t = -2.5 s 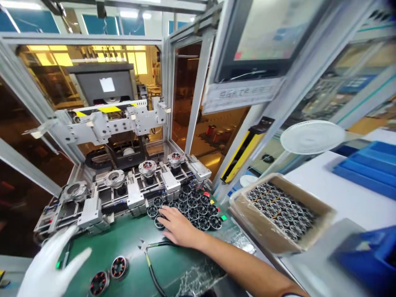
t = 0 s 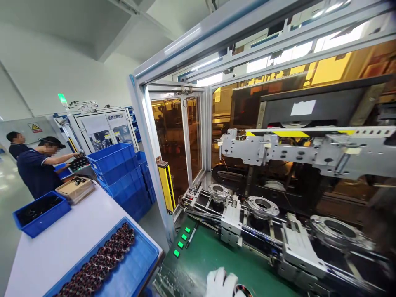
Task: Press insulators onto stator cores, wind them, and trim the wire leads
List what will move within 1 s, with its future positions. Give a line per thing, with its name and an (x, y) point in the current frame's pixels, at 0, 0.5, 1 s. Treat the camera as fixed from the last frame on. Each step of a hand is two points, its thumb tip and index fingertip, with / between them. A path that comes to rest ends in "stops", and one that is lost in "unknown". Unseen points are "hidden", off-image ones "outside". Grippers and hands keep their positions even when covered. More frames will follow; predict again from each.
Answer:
left hand: outside/(244, 295) outside/(238, 295) outside/(249, 265)

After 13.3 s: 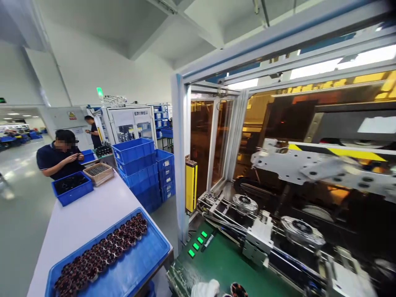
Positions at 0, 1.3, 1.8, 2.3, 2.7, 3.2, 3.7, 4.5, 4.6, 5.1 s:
copper-wound stator: hidden outside outside outside (227, 281) (210, 280) (210, 279) hidden hidden hidden
copper-wound stator: (243, 280) (243, 280) (243, 280) (243, 280) (243, 280) (243, 280) (243, 280) (237, 288) (236, 290) (231, 295)

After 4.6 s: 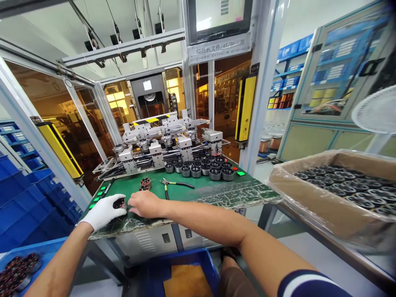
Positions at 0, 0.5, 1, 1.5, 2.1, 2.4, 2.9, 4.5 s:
copper-wound stator: (122, 199) (119, 204) (142, 192) (134, 193) (134, 200) stops
copper-wound stator: (145, 184) (145, 184) (145, 184) (145, 184) (145, 184) (145, 181) (135, 173) outside
left hand: (124, 209)/(126, 198) (125, 210)/(126, 198) (145, 199)/(143, 193) (139, 198)/(135, 199) (139, 190)/(134, 188) (148, 187)/(142, 174) (142, 178)/(136, 170) outside/(142, 279)
right hand: (130, 209)/(133, 205) (147, 204)/(145, 205) (150, 176)/(151, 176) (147, 196)/(145, 196) (154, 173)/(154, 169) (155, 181)/(157, 178) (156, 176)/(154, 176) outside

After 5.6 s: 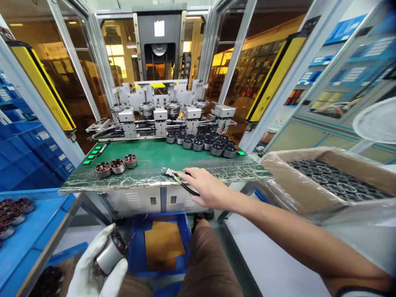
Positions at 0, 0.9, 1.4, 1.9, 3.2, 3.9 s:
wire cutters with green-black handles: (179, 180) (171, 264) (173, 264) (175, 194) (162, 160) (169, 160)
copper-wound stator: (103, 169) (103, 169) (103, 169) (103, 169) (103, 169) (140, 268)
copper-wound stator: (111, 252) (128, 250) (99, 252) (74, 253) hidden hidden
left hand: (121, 257)/(101, 236) (137, 256)/(120, 235) unknown
right hand: (190, 194)/(178, 175) outside/(156, 258) outside/(154, 251) (187, 205)/(164, 184) (166, 164)/(165, 156) (143, 264)/(146, 262)

